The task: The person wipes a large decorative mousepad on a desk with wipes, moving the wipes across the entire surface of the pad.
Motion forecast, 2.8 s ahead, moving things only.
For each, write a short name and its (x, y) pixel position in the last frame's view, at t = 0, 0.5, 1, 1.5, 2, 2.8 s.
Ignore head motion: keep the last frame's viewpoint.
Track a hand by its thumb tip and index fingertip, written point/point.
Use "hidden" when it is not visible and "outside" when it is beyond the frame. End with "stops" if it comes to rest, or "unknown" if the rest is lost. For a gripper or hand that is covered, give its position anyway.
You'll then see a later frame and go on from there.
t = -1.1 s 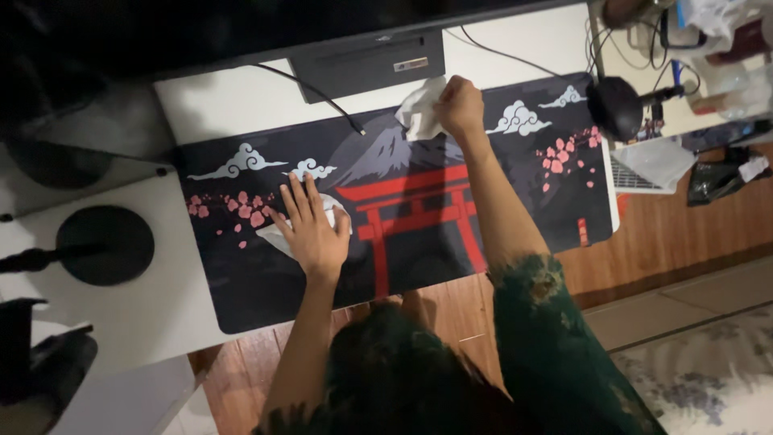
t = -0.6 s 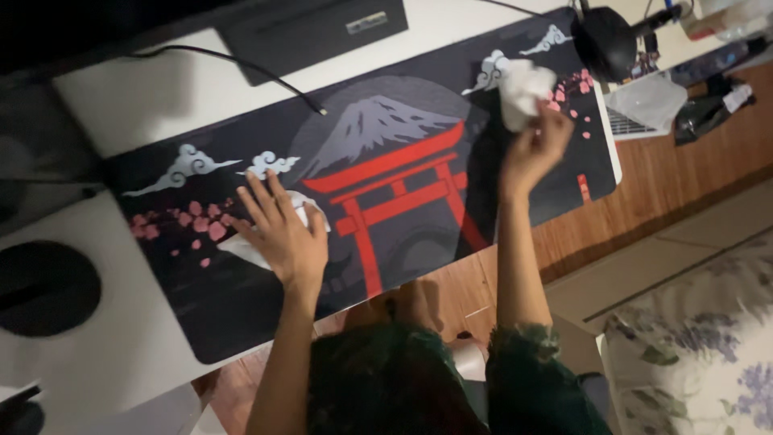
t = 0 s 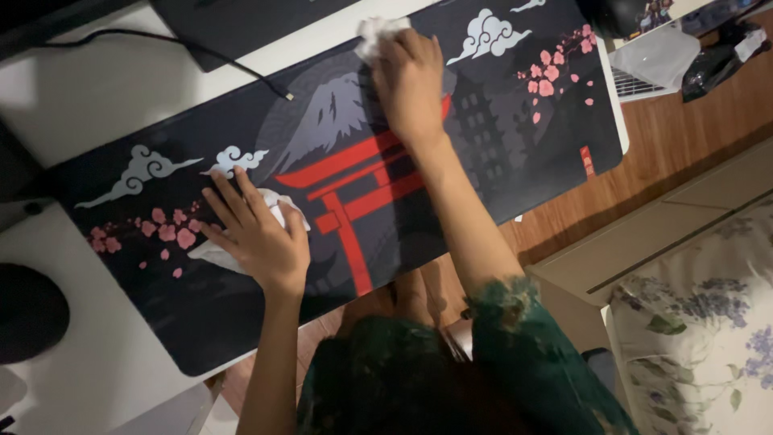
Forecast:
crumpled white wipe: (380, 37) (372, 45) (378, 41) (380, 51) (342, 140) (338, 208)
left hand: (281, 203)/(237, 169) (285, 204)/(238, 175) (284, 205)/(239, 175) (283, 209)/(238, 178) (287, 210)/(242, 178) (282, 227)/(250, 211)
right hand: (380, 59)/(382, 45) (388, 60)/(372, 47) (394, 54)/(379, 43) (390, 66)/(377, 59) (358, 163)/(345, 144) (354, 225)/(346, 214)

